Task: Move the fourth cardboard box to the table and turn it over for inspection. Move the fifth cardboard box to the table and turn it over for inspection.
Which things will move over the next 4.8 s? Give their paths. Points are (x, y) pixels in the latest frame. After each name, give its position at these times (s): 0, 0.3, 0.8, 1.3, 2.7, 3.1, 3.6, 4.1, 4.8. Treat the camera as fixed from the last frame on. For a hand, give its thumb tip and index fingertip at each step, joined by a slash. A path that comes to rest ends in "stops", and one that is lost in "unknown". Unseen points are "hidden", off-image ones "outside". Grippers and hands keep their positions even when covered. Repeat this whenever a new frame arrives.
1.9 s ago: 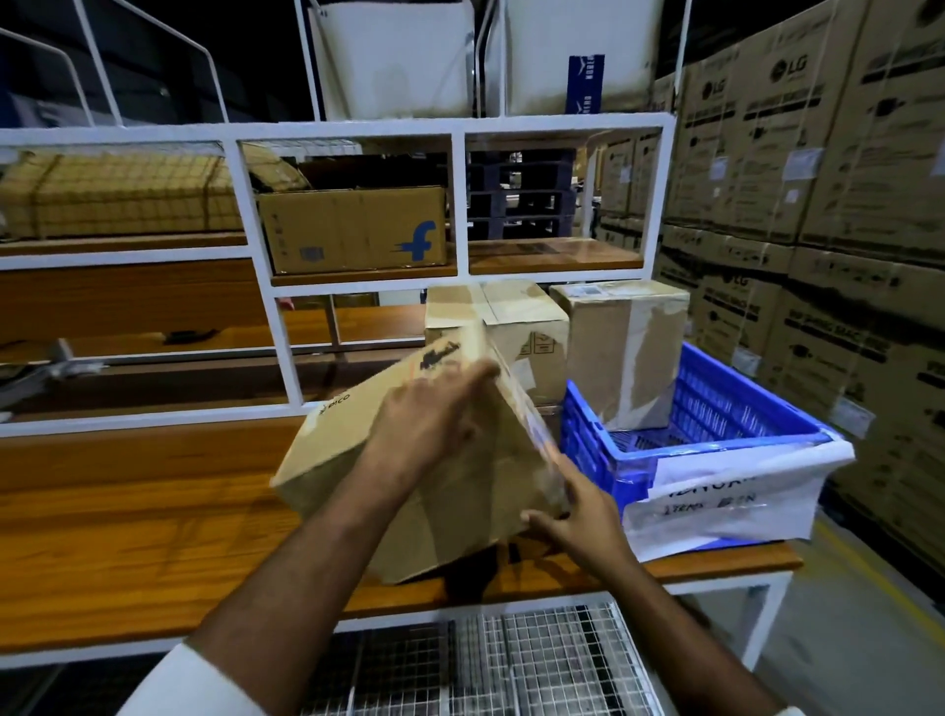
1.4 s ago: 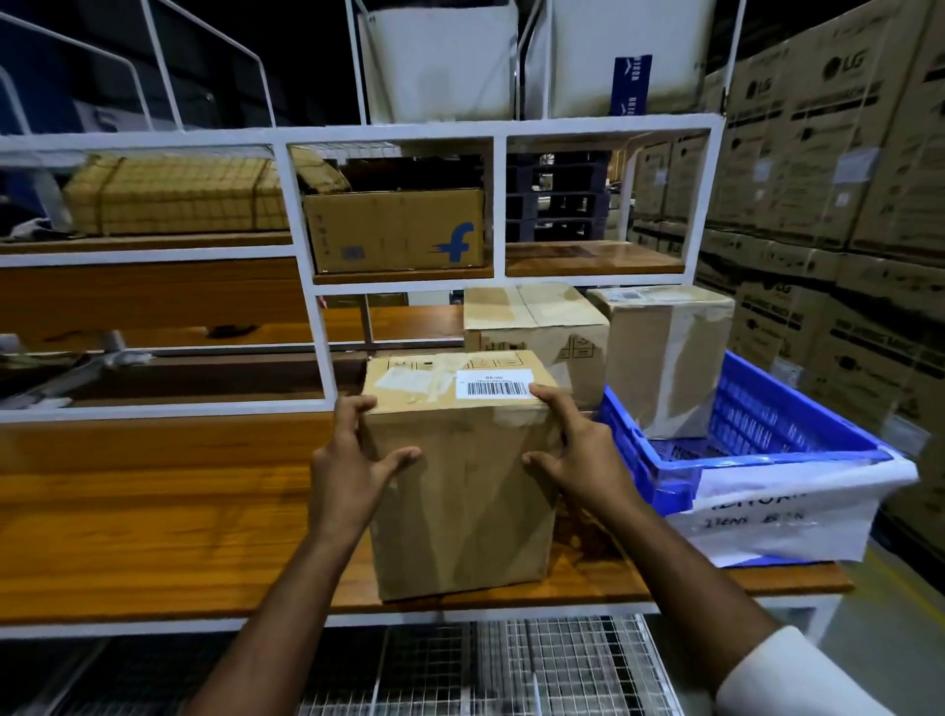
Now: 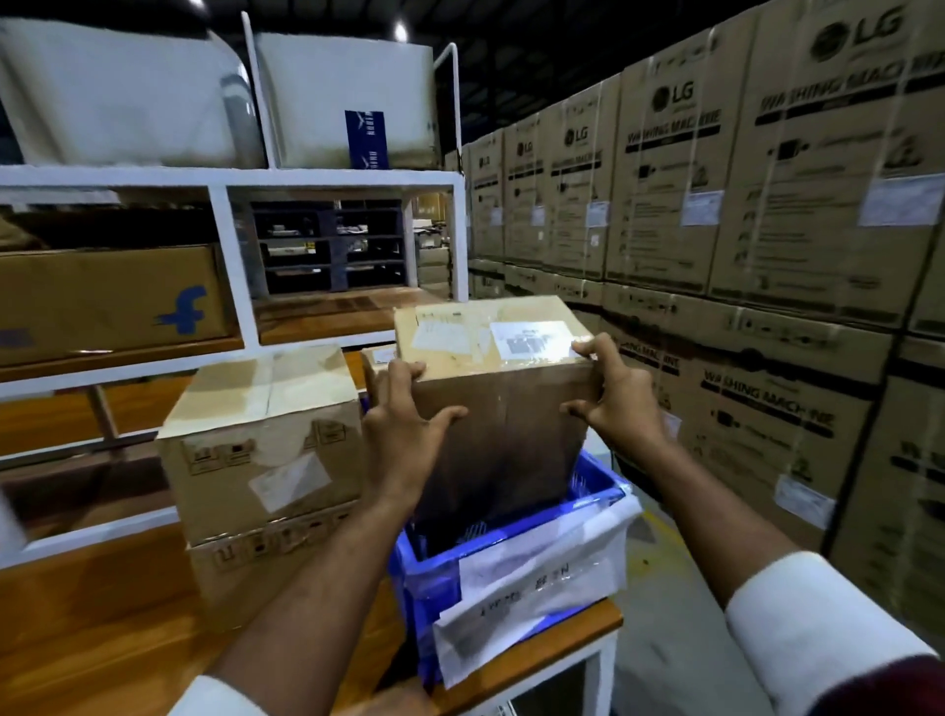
cardboard box with barcode label: (495, 416) (476, 454) (472, 458) (463, 457) stops
left hand: (466, 409)/(420, 369) (453, 464)/(413, 421) (440, 463)/(411, 415) outside outside outside outside outside (204, 602)/(223, 556)
right hand: (564, 413)/(579, 354) (541, 458)/(542, 403) (545, 466)/(539, 417) outside outside outside outside (347, 646)/(367, 656) (268, 579)/(273, 545)

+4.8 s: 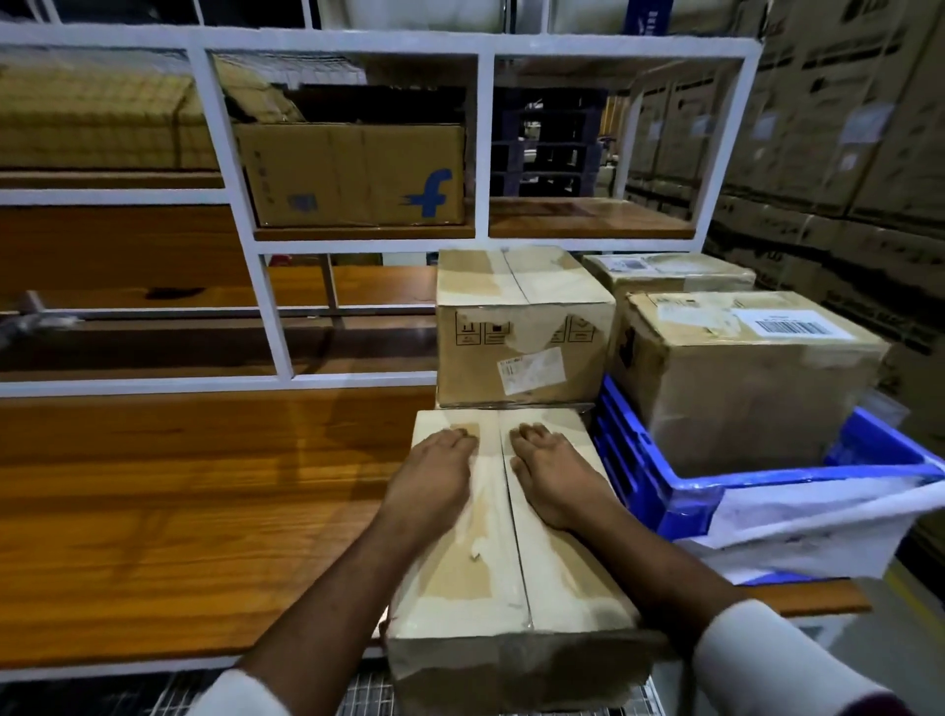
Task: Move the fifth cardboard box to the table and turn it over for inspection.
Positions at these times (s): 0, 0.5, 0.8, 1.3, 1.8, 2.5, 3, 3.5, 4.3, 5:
worn taped Pico cardboard box: (514, 561) (513, 559) (516, 556) (520, 560) (520, 562) (519, 570) (518, 582) (520, 585) (527, 596) (544, 566)
left hand: (467, 455)/(478, 421) (483, 441)/(489, 408) (458, 437)/(457, 409) (487, 468)/(500, 427) (458, 472)/(457, 438) (460, 512)/(454, 471) (516, 551)/(519, 511) (455, 564)/(454, 511) (451, 584)/(444, 527) (447, 578)/(436, 527)
right hand: (516, 452)/(513, 424) (511, 438)/(507, 414) (541, 438)/(544, 412) (523, 465)/(512, 434) (553, 471)/(554, 441) (567, 504)/(572, 473) (525, 547)/(512, 510) (578, 559)/(574, 518) (605, 592)/(598, 554) (542, 584)/(582, 474)

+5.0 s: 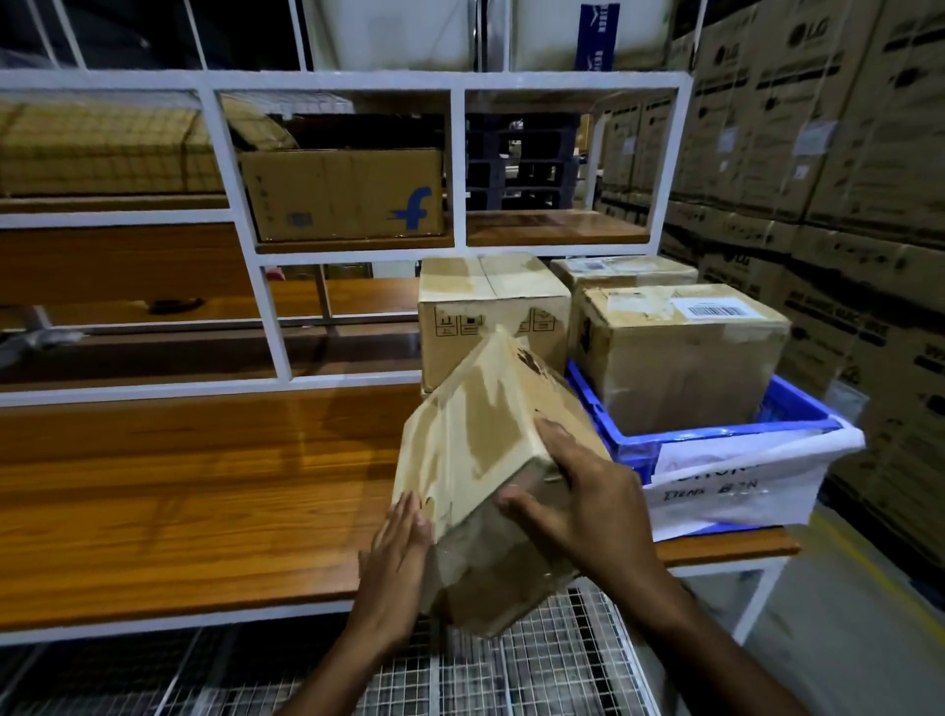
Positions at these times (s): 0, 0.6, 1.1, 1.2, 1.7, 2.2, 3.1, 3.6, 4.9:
worn taped Pico cardboard box: (499, 481) (473, 484) stops
left hand: (428, 505)/(422, 481) (428, 425)/(408, 392) (439, 388)/(440, 365) (453, 376)/(456, 355) (446, 375)/(445, 358) (450, 388)/(454, 382) (452, 416)/(455, 410) (435, 440)/(438, 416) (413, 476)/(420, 435)
right hand: (498, 496)/(533, 422) (442, 426)/(429, 429) (448, 388)/(455, 363) (449, 377)/(452, 359) (468, 371)/(475, 354) (467, 388)/(465, 382) (470, 417)/(473, 406) (502, 430)/(499, 404) (481, 539)/(509, 436)

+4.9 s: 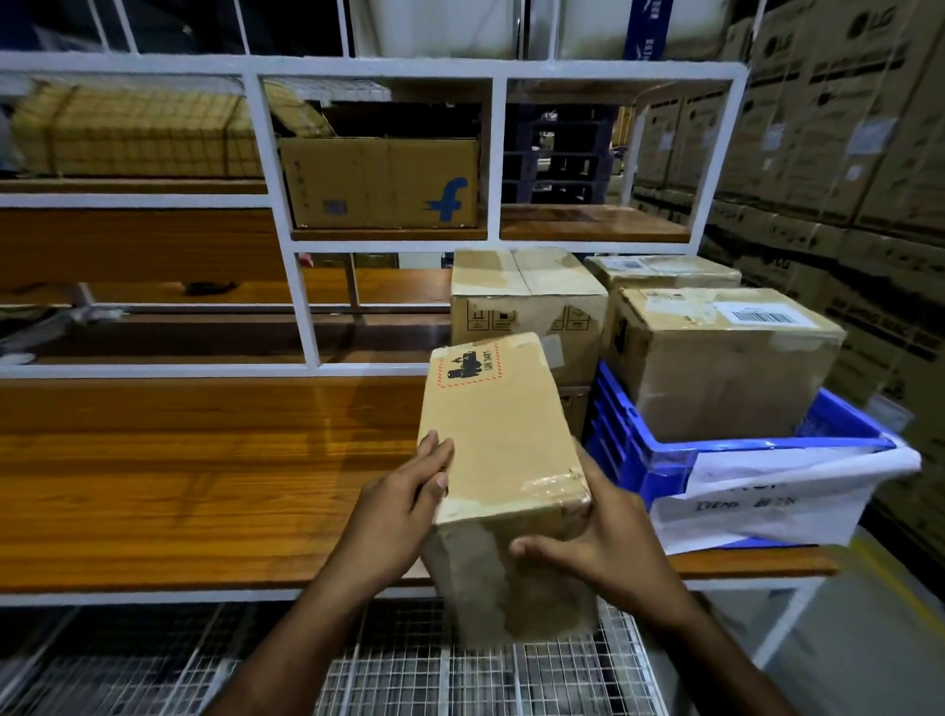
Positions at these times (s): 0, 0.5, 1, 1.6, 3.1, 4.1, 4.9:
worn taped Pico cardboard box: (505, 487) (518, 495) (524, 505) (526, 515) stops
left hand: (444, 472)/(451, 430) (441, 454)/(458, 447) (447, 472)/(441, 428) (507, 423)/(509, 388) (485, 447)/(477, 421) (491, 487)/(487, 455) (465, 519)/(463, 475)
right hand: (514, 541)/(544, 437) (438, 571)/(427, 480) (507, 490)/(516, 446) (506, 420)/(510, 394) (560, 445)/(560, 418) (572, 485)/(568, 451) (616, 533)/(628, 488)

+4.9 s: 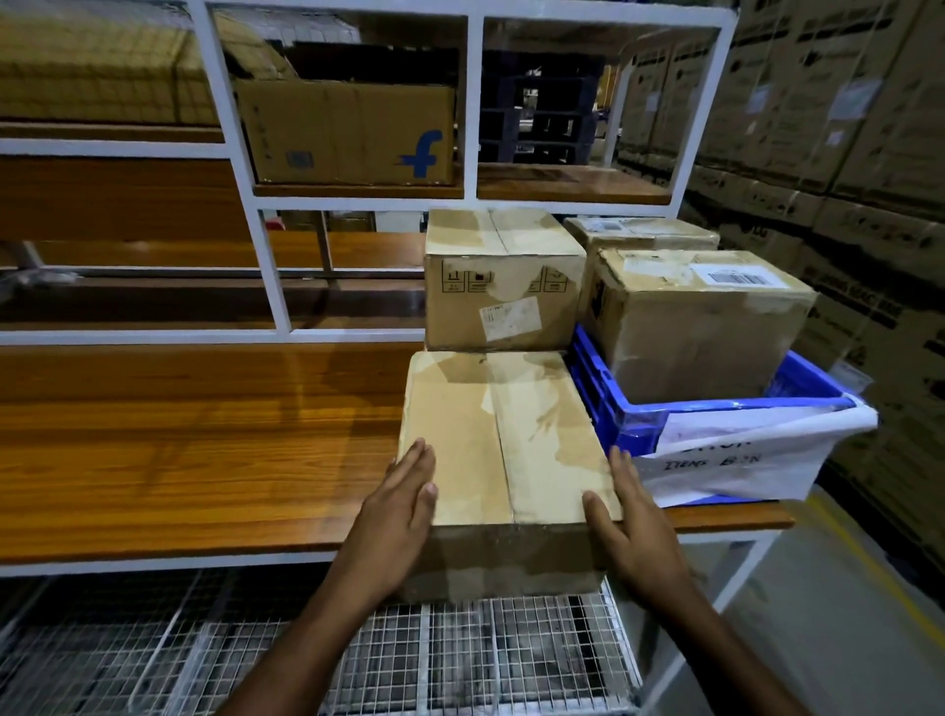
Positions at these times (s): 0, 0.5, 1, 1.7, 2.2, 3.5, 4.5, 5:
worn taped Pico cardboard box: (502, 475) (485, 440) (486, 442) (512, 443) (510, 432) (504, 458) (506, 456) (507, 451)
left hand: (437, 481)/(435, 438) (436, 431)/(424, 428) (438, 391)/(444, 358) (489, 336)/(487, 312) (477, 340)/(475, 315) (499, 392)/(500, 357) (493, 423)/(497, 380) (459, 397)/(447, 358)
right hand: (586, 492)/(600, 448) (480, 452)/(518, 374) (456, 378)/(479, 326) (484, 329)/(483, 313) (509, 338)/(509, 316) (506, 389)/(498, 358) (515, 423)/(503, 387) (543, 404)/(559, 361)

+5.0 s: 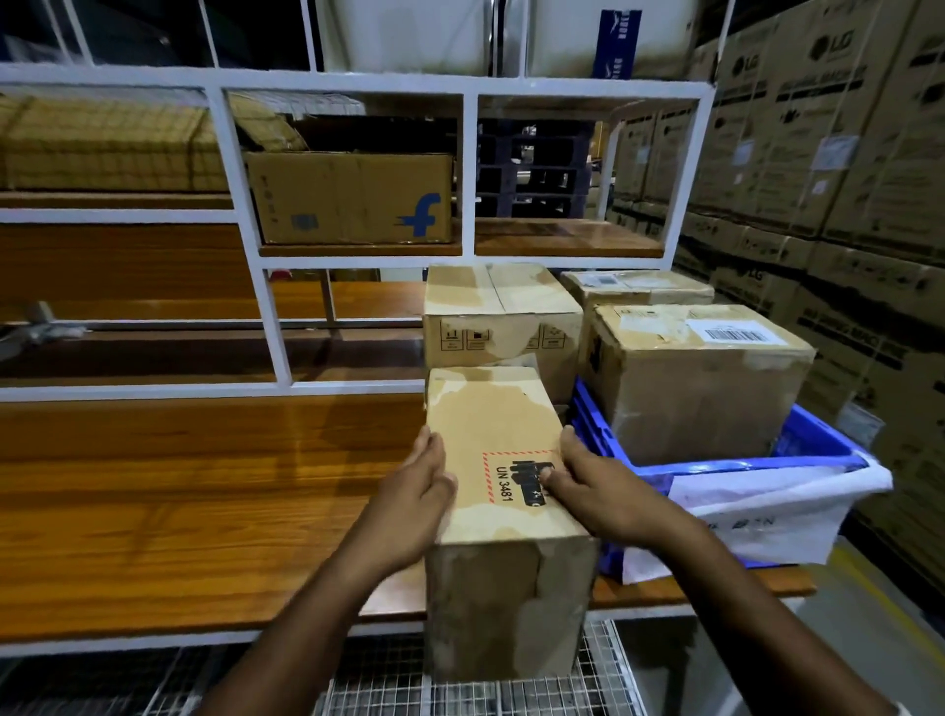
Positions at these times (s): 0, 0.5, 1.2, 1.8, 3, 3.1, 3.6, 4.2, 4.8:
worn taped Pico cardboard box: (505, 521) (507, 505) (511, 462) (513, 476) (524, 478) (523, 476) (521, 474) (523, 478) (524, 483)
left hand: (454, 465)/(443, 422) (459, 379)/(437, 364) (479, 462)/(444, 403) (487, 379)/(482, 351) (498, 358)/(501, 358) (503, 361)/(508, 351) (489, 367)/(487, 357) (517, 389)/(517, 365) (530, 422)/(528, 383)
right hand: (541, 470)/(557, 422) (506, 380)/(526, 400) (546, 478)/(565, 387) (523, 376)/(526, 356) (516, 360)/(510, 356) (516, 362)/(510, 356) (539, 366)/(537, 352) (525, 383)/(512, 369) (529, 417)/(514, 391)

